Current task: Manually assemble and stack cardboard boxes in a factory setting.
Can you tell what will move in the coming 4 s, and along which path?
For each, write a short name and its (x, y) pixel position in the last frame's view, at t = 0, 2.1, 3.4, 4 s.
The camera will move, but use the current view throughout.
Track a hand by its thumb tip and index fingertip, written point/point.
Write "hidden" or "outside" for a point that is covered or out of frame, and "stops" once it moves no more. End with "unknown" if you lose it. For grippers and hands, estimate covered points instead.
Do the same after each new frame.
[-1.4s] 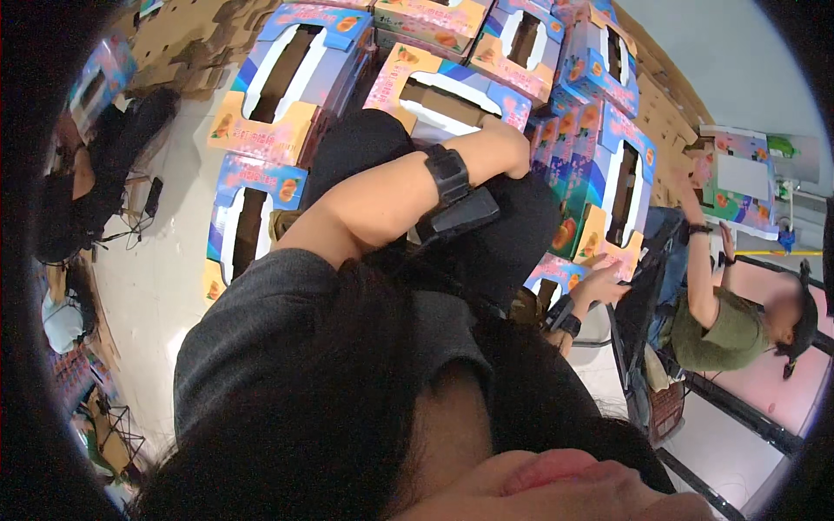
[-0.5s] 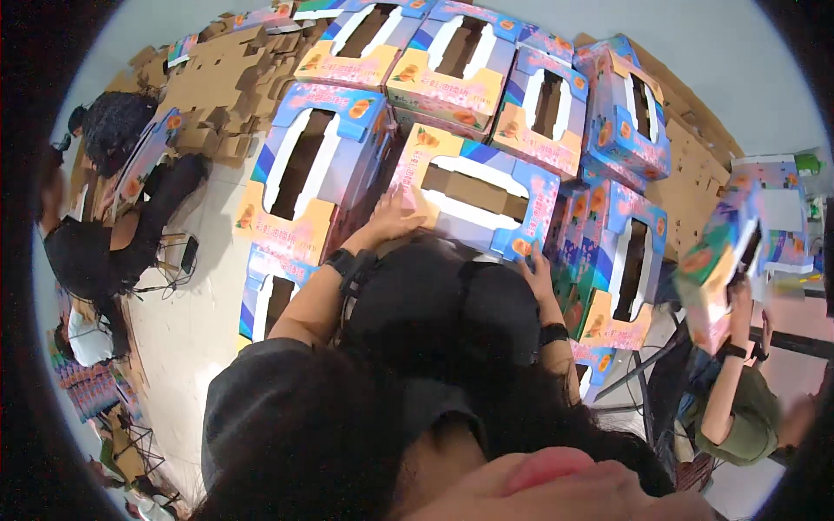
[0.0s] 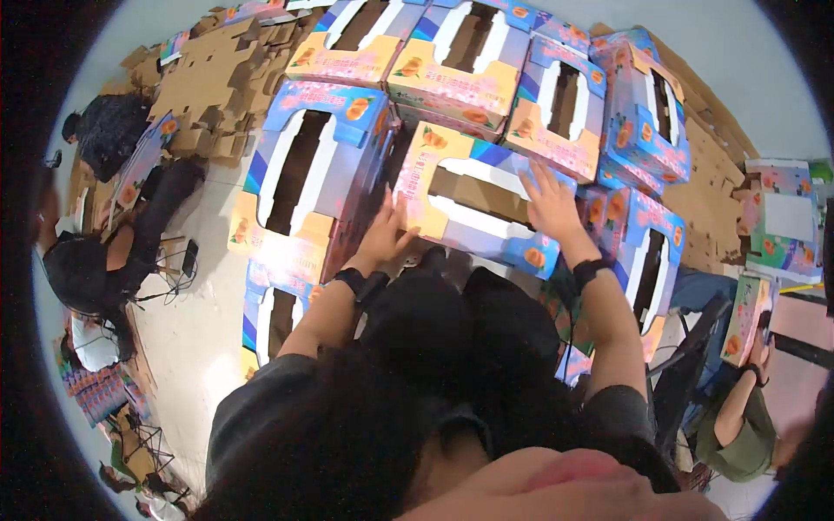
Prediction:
colorful peach-print cardboard box: (465, 55) (468, 49) (535, 69) (744, 486)
left hand: (414, 229)/(401, 192) (362, 263)/(374, 246) (383, 282)/(386, 265) (357, 255)/(365, 236)
right hand: (536, 202)/(525, 175) (491, 107)/(520, 110) (580, 94)/(601, 96) (696, 498)/(707, 472)

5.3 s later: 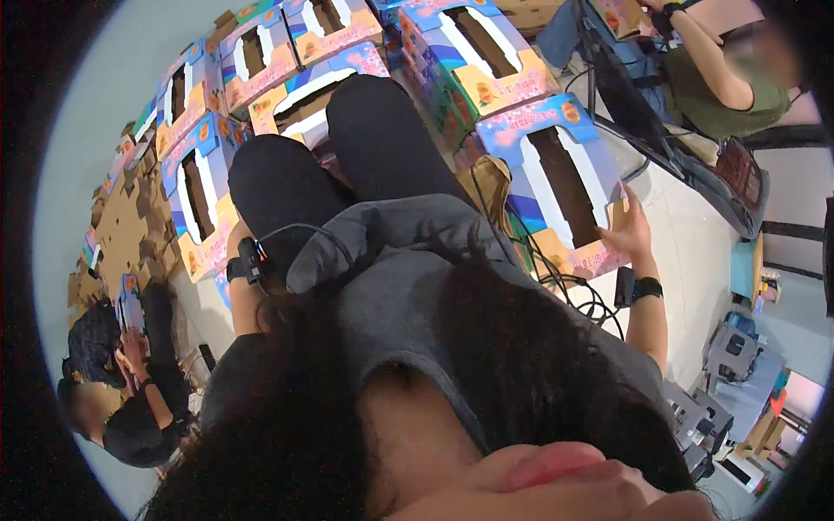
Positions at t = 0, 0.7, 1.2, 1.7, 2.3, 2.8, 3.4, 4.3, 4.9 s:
colorful peach-print cardboard box: (558, 186) (546, 187) (549, 185) (557, 182) (532, 129) stops
colorful peach-print cardboard box: (130, 310) (130, 310) (130, 310) (130, 310) (130, 310) (130, 310) (130, 310) (130, 310) (182, 199)
left hand: (258, 215)/(258, 207) (255, 221)/(257, 215) (254, 224)/(258, 217) (250, 226)/(256, 219) (263, 190)/(263, 180) (230, 188)/(210, 181) (190, 209)/(162, 196) (228, 228)/(209, 228) (204, 206)/(170, 176)
right hand: (604, 230)/(625, 183) (584, 226)/(594, 176) (586, 223)/(596, 174) (591, 221)/(600, 170) (522, 115)/(518, 94) (227, 87)/(221, 76) (313, 138)/(306, 138) (304, 137)/(303, 140) (290, 147)/(277, 153)

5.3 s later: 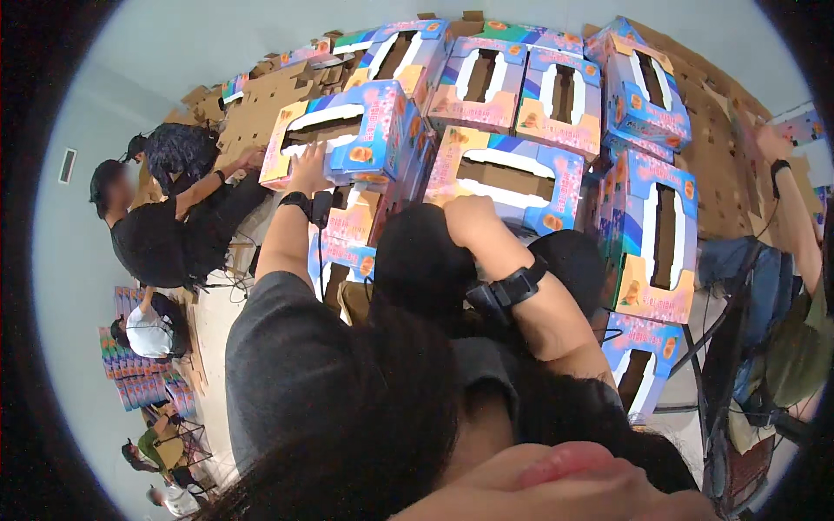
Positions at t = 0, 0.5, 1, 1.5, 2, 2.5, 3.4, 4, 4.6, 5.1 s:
colorful peach-print cardboard box: (339, 134) (327, 129) (328, 66) (550, 55) (558, 53) (481, 93) (467, 94) (588, 74) (683, 236) (661, 231)
left hand: (328, 185)/(323, 139) (336, 174)/(326, 136) (366, 126)/(318, 78) (568, 124)/(469, 12) (469, 71)/(394, 40) (357, 104)/(368, 114) (382, 124)/(408, 120) (559, 151)/(529, 113) (669, 325)/(644, 254) (657, 297)/(617, 252)
right hand: (456, 223)/(455, 217) (452, 219)/(450, 208) (435, 198)/(446, 160) (436, 133)/(465, 83) (530, 104)/(548, 99) (519, 108)/(496, 116) (550, 98)/(530, 102) (667, 148)/(673, 149) (720, 305)/(714, 293) (694, 300)/(689, 299)

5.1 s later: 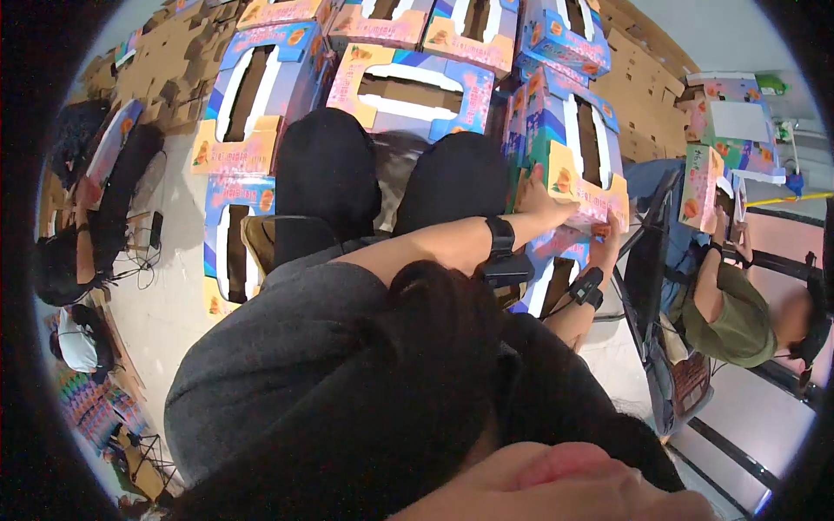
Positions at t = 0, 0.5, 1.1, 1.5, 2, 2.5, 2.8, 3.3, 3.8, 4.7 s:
colorful peach-print cardboard box: (580, 146) (568, 145) (569, 148) (565, 146) (564, 159) (564, 159) (564, 159) (564, 159) (564, 159) hidden
colorful peach-print cardboard box: (254, 98) (254, 98) (254, 98) (254, 98) (254, 98) (254, 98) (249, 95) (219, 97) (456, 23) (510, 100)
left hand: (577, 208)/(531, 165) (572, 206)/(520, 176) (575, 207)/(528, 173) (593, 222)/(572, 154) (459, 45)/(486, 43) (264, 118)/(245, 98) (295, 143)/(256, 111) (231, 141)/(198, 115) (415, 200)/(371, 144) (340, 221)/(373, 127)
right hand: (612, 215)/(606, 214) (592, 211)/(596, 212) (579, 213)/(608, 229) (543, 212)/(556, 193) (548, 151)/(550, 130) (402, 148)/(391, 115) (410, 156)/(409, 139) (396, 145)/(398, 130) (457, 160)/(491, 109) (574, 237)/(584, 182)

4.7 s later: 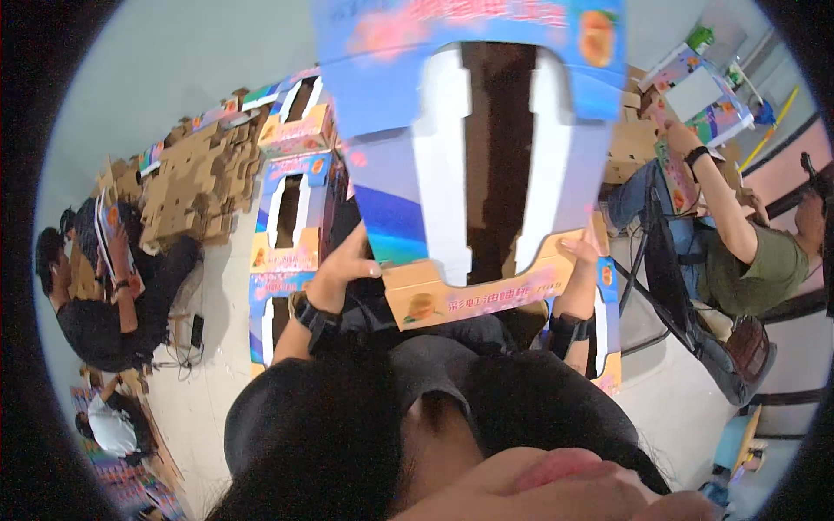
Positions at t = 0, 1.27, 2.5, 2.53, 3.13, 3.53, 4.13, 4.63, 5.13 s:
colorful peach-print cardboard box: (482, 156) (579, 175) stops
left hand: (378, 266)/(391, 204) (576, 186)/(565, 194) (574, 260)/(540, 213) (575, 261)/(542, 217) (498, 210)/(490, 164) (358, 200)/(351, 195) (384, 247)/(373, 203) (387, 231)/(379, 189) unknown
right hand: (567, 244)/(564, 203) (651, 231)/(637, 222) (639, 237)/(633, 239) (638, 239)/(636, 243) (545, 193)/(545, 175) (482, 214)/(484, 196) (475, 234)/(481, 192) (497, 109)/(509, 102) (515, 108)/(537, 92)

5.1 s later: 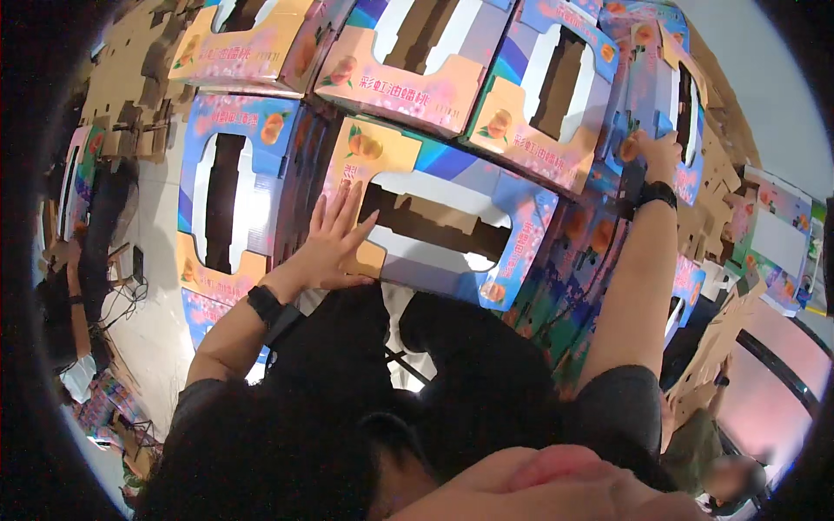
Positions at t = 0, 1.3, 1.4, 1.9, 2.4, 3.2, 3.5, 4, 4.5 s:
colorful peach-print cardboard box: (667, 104) (634, 91) (619, 87) (562, 147) outside outside outside outside (275, 483)
right hand: (638, 132)/(675, 134) (591, 99)/(637, 97) (577, 95)/(618, 92) (564, 164)/(597, 153) outside (451, 482)/(530, 463) (424, 487)/(452, 446) (416, 503)/(460, 479) (395, 504)/(443, 491)

